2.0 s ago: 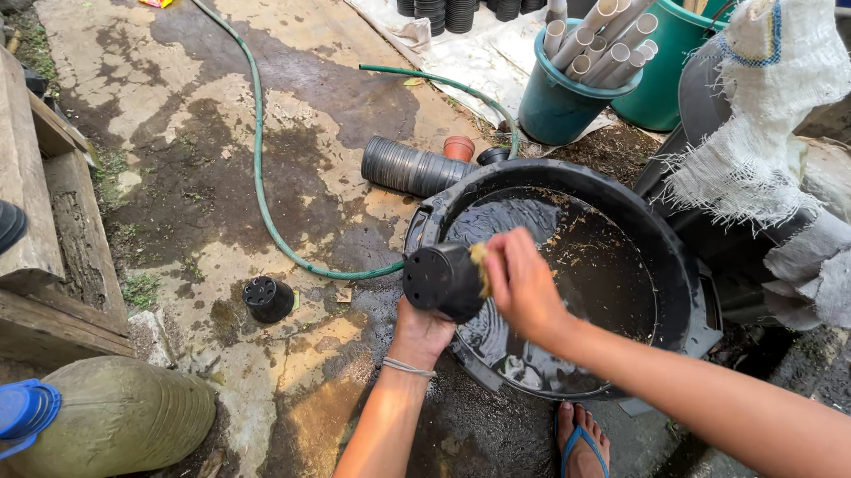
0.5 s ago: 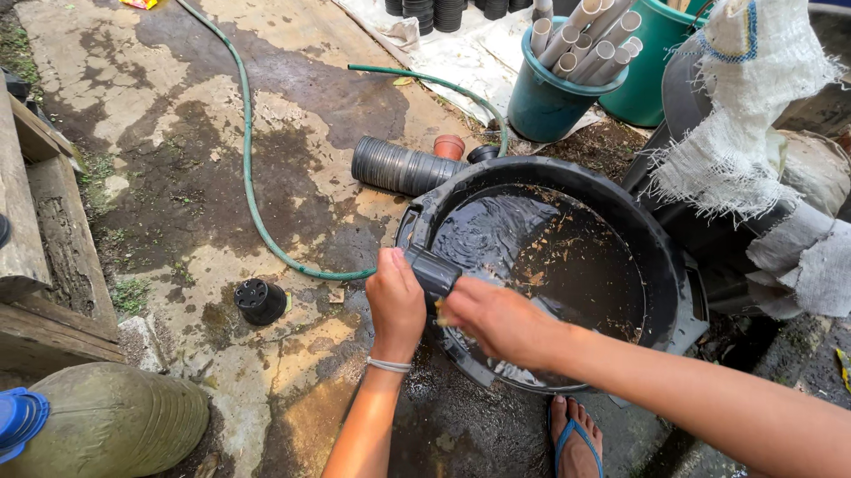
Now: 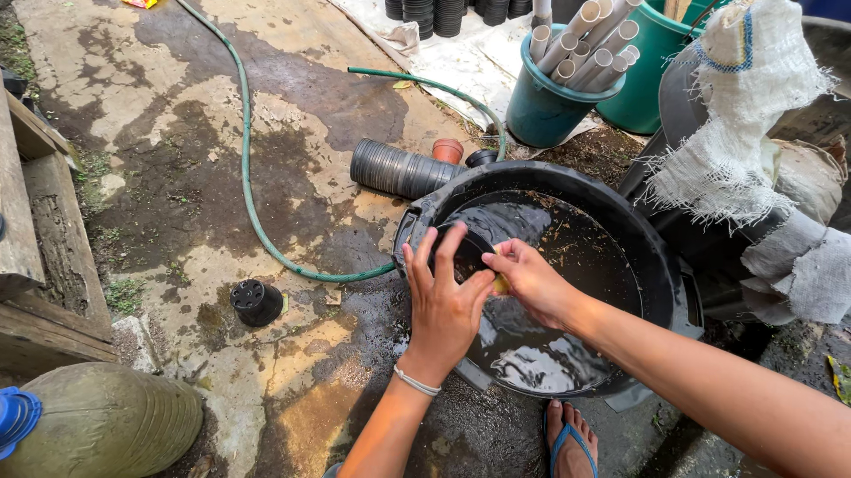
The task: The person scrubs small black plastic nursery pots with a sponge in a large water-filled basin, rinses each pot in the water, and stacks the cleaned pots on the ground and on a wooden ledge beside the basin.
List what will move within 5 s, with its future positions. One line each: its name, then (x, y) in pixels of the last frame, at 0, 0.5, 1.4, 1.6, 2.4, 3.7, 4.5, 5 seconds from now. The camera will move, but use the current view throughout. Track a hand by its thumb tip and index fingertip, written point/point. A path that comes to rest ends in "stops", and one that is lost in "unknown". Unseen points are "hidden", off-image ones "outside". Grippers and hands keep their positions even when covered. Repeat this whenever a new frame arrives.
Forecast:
small black plastic nursery pot: (463, 255) (429, 247) (440, 282) (442, 281) (451, 287) (446, 292) (447, 303) (443, 298)
yellow sponge: (499, 283) (473, 278) (451, 280) (446, 281) (457, 251) hidden hidden hidden
left hand: (491, 287)/(488, 265) (383, 249)/(425, 233) (407, 256)/(428, 252) (404, 252)/(437, 254) (411, 254)/(445, 262) (419, 266)/(453, 264) (414, 268)/(444, 278) (416, 266)/(450, 277)
right hand: (488, 251)/(490, 257) (477, 253)/(470, 255) (462, 318)/(458, 319) (471, 295)/(451, 283) (485, 275)/(459, 250) (472, 321)/(465, 308) (446, 330)/(437, 326) (433, 327)/(424, 320)

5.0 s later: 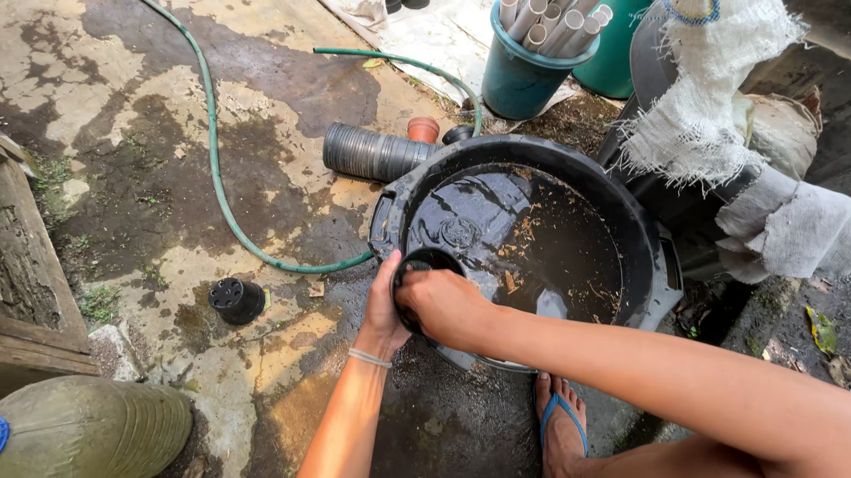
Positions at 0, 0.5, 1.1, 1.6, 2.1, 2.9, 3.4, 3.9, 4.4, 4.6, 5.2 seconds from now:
small black plastic nursery pot: (425, 281) (435, 281) (424, 261) (422, 263) (440, 278) (441, 280) (441, 281) (423, 270) (435, 280) (446, 286) (452, 295)
yellow sponge: hidden (423, 260) (429, 243) (438, 267) (466, 302) hidden hidden hidden (529, 280) (496, 279) hidden
left hand: (396, 251)/(431, 259) (397, 253)/(428, 250) (383, 246)/(424, 242) (385, 247)/(418, 253) (406, 258)/(424, 263) (458, 322)/(425, 294) (456, 288)/(418, 256) (399, 255)/(413, 257) (398, 262)/(435, 262) (410, 267)/(449, 271) (420, 273)/(451, 274)
right hand: (415, 311)/(407, 305) (426, 235)/(427, 236) (435, 231)/(439, 236) (453, 262)/(443, 262) (470, 299)/(471, 300) (514, 346)/(518, 341) (501, 320)/(521, 327) (517, 314)/(523, 309) (528, 281)/(532, 261) (510, 289)/(510, 275) (468, 315)/(462, 313)

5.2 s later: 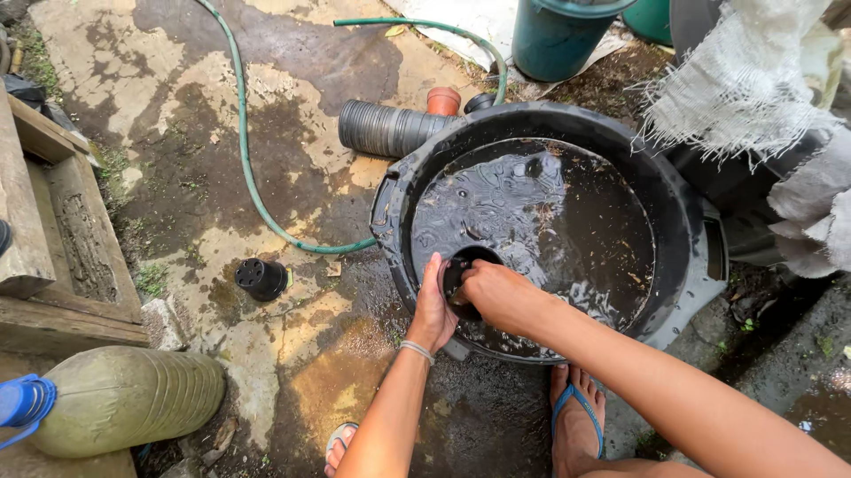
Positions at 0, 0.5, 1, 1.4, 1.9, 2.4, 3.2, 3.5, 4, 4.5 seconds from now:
small black plastic nursery pot: (467, 278) (477, 267) (477, 289) (490, 292) (478, 284) (485, 294) (493, 285) (498, 283) (495, 273) (498, 284)
yellow sponge: hidden hidden hidden hidden (463, 327) hidden hidden (505, 262) (520, 281) hidden
left hand: (434, 255)/(467, 255) (443, 249)/(476, 255) (453, 254)/(483, 258) (468, 261)/(480, 284) (442, 258)/(459, 262) (458, 261)/(467, 283) (459, 252)/(486, 271) (463, 254)/(494, 279) (462, 251)/(491, 279) (469, 258)/(489, 284)
right hand: (482, 299)/(476, 296) (467, 292)/(459, 284) (494, 292)/(490, 279) (494, 316)/(495, 312) (468, 321)/(466, 317) (500, 320)/(493, 308) (496, 316)/(489, 308) (533, 280)/(514, 258) (525, 286)/(533, 280) (501, 265)/(504, 260)

